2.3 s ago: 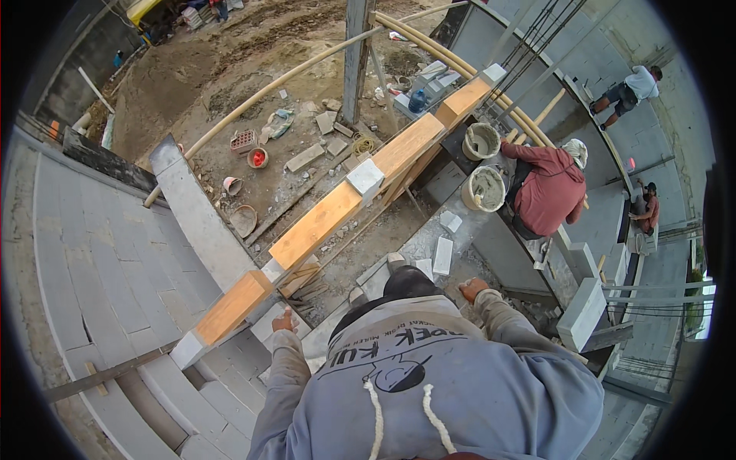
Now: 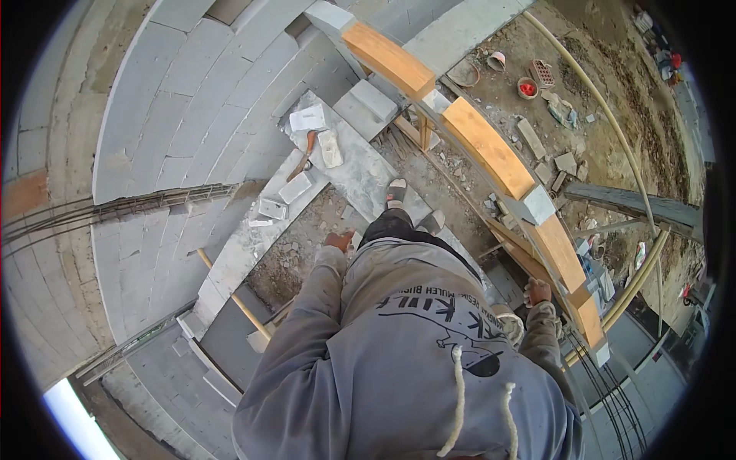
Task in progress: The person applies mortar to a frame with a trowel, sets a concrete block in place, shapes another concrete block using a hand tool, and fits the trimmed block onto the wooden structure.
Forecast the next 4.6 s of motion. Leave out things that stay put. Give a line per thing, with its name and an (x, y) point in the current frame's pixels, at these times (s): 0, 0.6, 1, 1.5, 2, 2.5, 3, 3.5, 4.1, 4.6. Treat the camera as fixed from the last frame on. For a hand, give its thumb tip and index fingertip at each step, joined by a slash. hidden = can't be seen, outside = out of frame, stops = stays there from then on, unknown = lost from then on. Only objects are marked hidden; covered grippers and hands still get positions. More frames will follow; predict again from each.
light grey concrete block: (307, 118) (307, 118) (307, 118) (305, 116) (290, 94) (363, 76) (416, 78) (426, 81) (435, 86) (433, 86)
left hand: (352, 228)/(338, 241) (332, 205)/(329, 215) (290, 151)/(288, 162) (293, 120)/(297, 130) (285, 115)/(301, 112) (352, 115)/(363, 127) (341, 174)/(343, 182) (353, 183)/(358, 194) stops
right hand: (530, 278)/(527, 286) (505, 237)/(505, 248) (403, 199)/(412, 207) (317, 115)/(333, 117) (293, 117)/(299, 88) (381, 118)/(406, 79) (441, 107)/(453, 68) (446, 98)/(460, 62) stops

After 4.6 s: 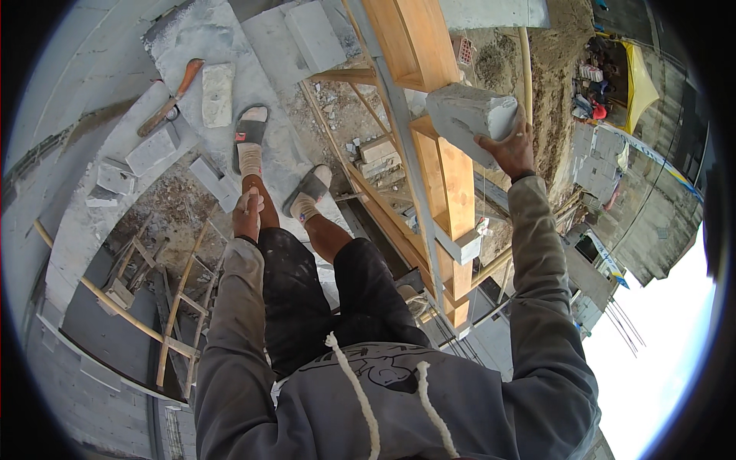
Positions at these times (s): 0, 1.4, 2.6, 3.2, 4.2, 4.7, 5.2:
light grey concrete block: (471, 118) (191, 182) (279, 141) (294, 137) stops
machete with wooden handle: (173, 100) (173, 100) (294, 90) (294, 106) (300, 125) (291, 96) (288, 105)
left hand: (253, 190)/(252, 190) (198, 203)/(187, 189) (275, 151)/(276, 113) (283, 146)/(273, 107) stops
right hand: (479, 138)/(521, 105) (243, 149)/(245, 134) (304, 144)/(308, 137) (299, 155)/(302, 149) stops

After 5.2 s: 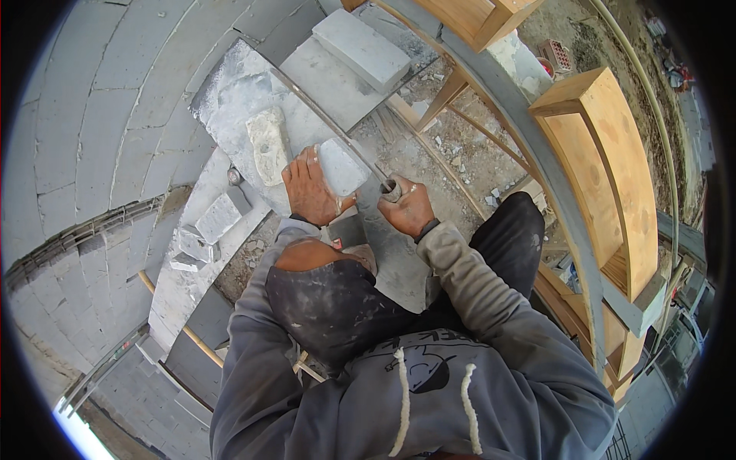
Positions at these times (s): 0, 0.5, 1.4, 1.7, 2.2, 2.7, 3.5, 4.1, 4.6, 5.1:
light grey concrete block: (342, 168) (343, 174) (334, 172) (343, 174) (337, 173) (336, 174) (348, 173) (349, 175) (354, 172) (290, 175)
machete with wooden handle: (342, 135) (353, 150) (347, 135) (360, 157) (357, 148) (343, 123) (378, 162) (377, 153) (381, 151) (385, 140)
left hand: (354, 195)/(315, 146) (354, 198)/(318, 149) (347, 198)/(309, 152) (354, 198)/(317, 150) (350, 200)/(311, 152) (350, 199)/(311, 151) (354, 201)/(323, 148) (356, 202)/(327, 148) (359, 201)/(329, 147) (271, 190)/(263, 174)
right hand: (382, 200)/(384, 190) (385, 201)/(388, 192) (380, 192)/(381, 183) (384, 198)/(387, 191) (379, 190)/(381, 181) (377, 183)/(379, 175) (398, 218)/(403, 213) (392, 215)/(398, 206) (390, 218)/(397, 209) (400, 188)/(408, 179)

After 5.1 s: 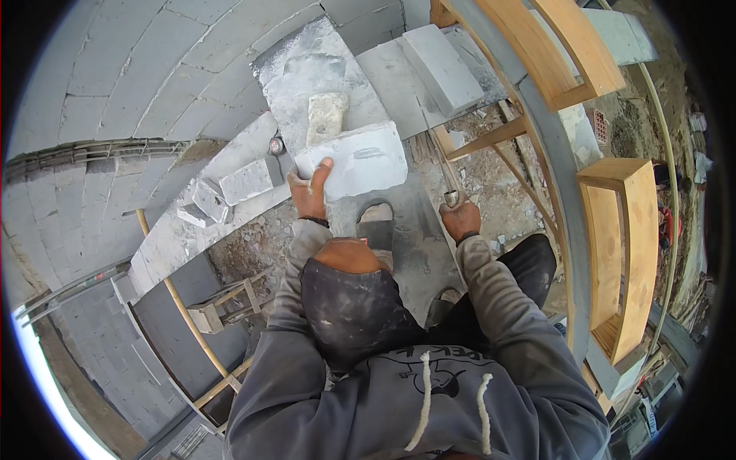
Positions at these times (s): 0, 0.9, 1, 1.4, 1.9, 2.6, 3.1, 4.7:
light grey concrete block: (352, 161) (350, 108) (399, 69) (663, 127) (656, 129) (655, 125) (651, 120) (647, 130)
machete with wooden handle: (440, 159) (359, 122) stops
left hand: (332, 169)/(323, 150) (265, 147)/(288, 119) (295, 110)/(320, 83) (409, 91)/(410, 66) (421, 138)/(405, 115) (426, 139)/(406, 113) (438, 139)/(412, 110) (446, 152)/(421, 117)
right hand: (442, 207)/(450, 202) (376, 90)/(402, 40) (450, 55)/outside unknown

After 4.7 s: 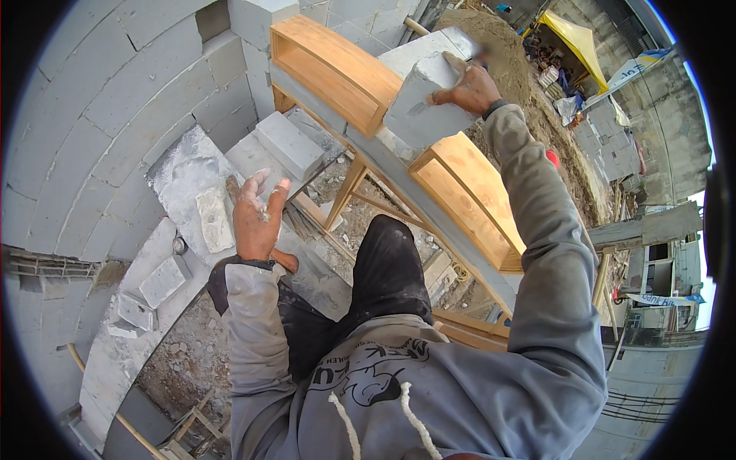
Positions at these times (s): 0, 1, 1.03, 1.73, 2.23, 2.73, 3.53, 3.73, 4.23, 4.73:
light grey concrete block: (428, 103) (208, 250) (207, 251) (214, 230) (252, 249) (282, 250) (268, 221) stops
machete with wooden handle: (236, 192) (236, 192) (236, 192) (251, 213) (298, 197) (317, 199) (303, 194) (287, 191) (273, 185) (271, 176)
left hand: (285, 185)/(267, 174) (232, 274)/(185, 228) (231, 271)/(185, 226) (220, 259)/(189, 217) (212, 247)/(215, 237) (261, 225)/(264, 233) (266, 238)/(238, 201) (268, 233)/(239, 199) (264, 229)/(236, 199) (263, 227)/(235, 197)
right hand: (431, 97)/(449, 54) (227, 253)/(199, 236) (225, 253)/(199, 236) (274, 261)/(278, 247) (301, 237)/(294, 234) (303, 254)/(310, 253) (318, 250)/(324, 243) (306, 250)/(313, 248) (298, 247)/(300, 242) (297, 242)/(301, 238)

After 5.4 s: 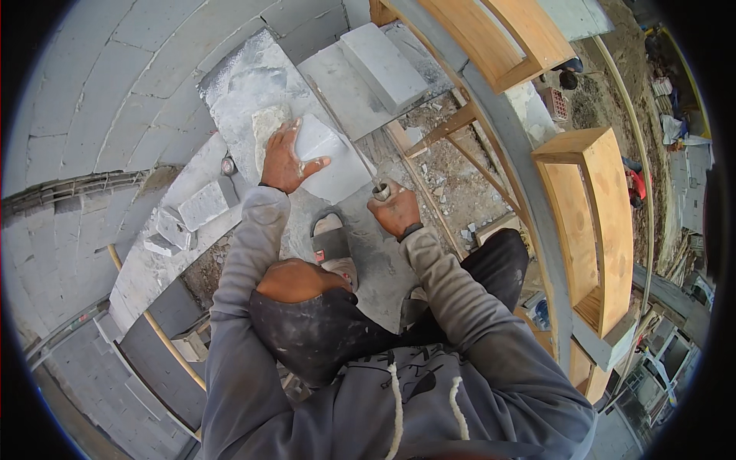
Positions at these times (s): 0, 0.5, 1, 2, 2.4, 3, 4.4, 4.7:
light grey concrete block: (331, 159) (331, 159) (331, 159) (343, 156) (332, 160) (337, 167) (340, 173) (345, 176)
machete with wooden handle: (352, 147) (360, 121) (341, 107) (373, 152) (358, 148) (370, 169) (367, 167) (372, 178)
left hand: (328, 164)/(299, 122) (327, 165)/(296, 122) (326, 166)/(294, 123) (333, 166)/(304, 121) (327, 171)/(298, 126) (332, 177)/(303, 131) (341, 195)/(314, 148) (343, 200)/(318, 152)
right hand: (372, 202)/(379, 196) (376, 198)/(383, 195) (373, 187)/(379, 182) (384, 199)/(389, 193) (379, 200)/(384, 194) (386, 209)/(390, 204) (382, 215)/(389, 212) (382, 217)/(387, 213)

